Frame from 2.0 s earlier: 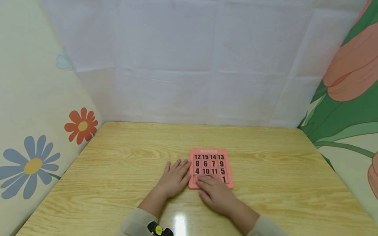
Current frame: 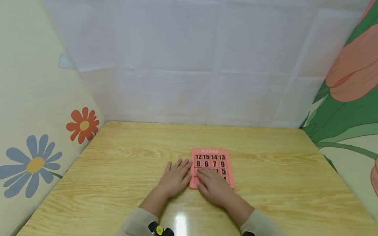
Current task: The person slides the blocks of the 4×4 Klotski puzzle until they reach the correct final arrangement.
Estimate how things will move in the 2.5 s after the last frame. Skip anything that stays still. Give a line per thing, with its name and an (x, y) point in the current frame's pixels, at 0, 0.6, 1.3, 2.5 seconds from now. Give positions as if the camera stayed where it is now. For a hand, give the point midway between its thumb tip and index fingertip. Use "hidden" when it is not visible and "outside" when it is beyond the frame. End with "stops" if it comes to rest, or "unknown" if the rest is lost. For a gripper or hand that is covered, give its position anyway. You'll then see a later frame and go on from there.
pink number 4 tile: (198, 172) (198, 179) stops

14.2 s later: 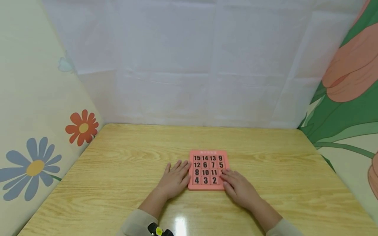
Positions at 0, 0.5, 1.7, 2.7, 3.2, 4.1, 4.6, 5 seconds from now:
pink number 3 tile: (206, 180) (206, 180) (206, 180) (206, 180) (211, 179) (215, 179) (215, 179) hidden
pink number 2 tile: (214, 181) (215, 180) (223, 180) stops
right hand: (209, 178) (201, 184) (207, 187) (190, 188) (195, 188) (189, 188) (183, 188) (188, 187)

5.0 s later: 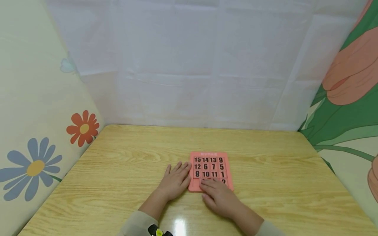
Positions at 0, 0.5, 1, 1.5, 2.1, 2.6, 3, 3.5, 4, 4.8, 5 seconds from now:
pink number 8 tile: (197, 174) (197, 174) (197, 174) (198, 174) (197, 178) (197, 181) stops
right hand: (188, 189) (192, 188) (187, 183) (184, 179) (184, 184) (184, 188) (185, 182) (184, 171) (184, 173) (184, 178) unknown

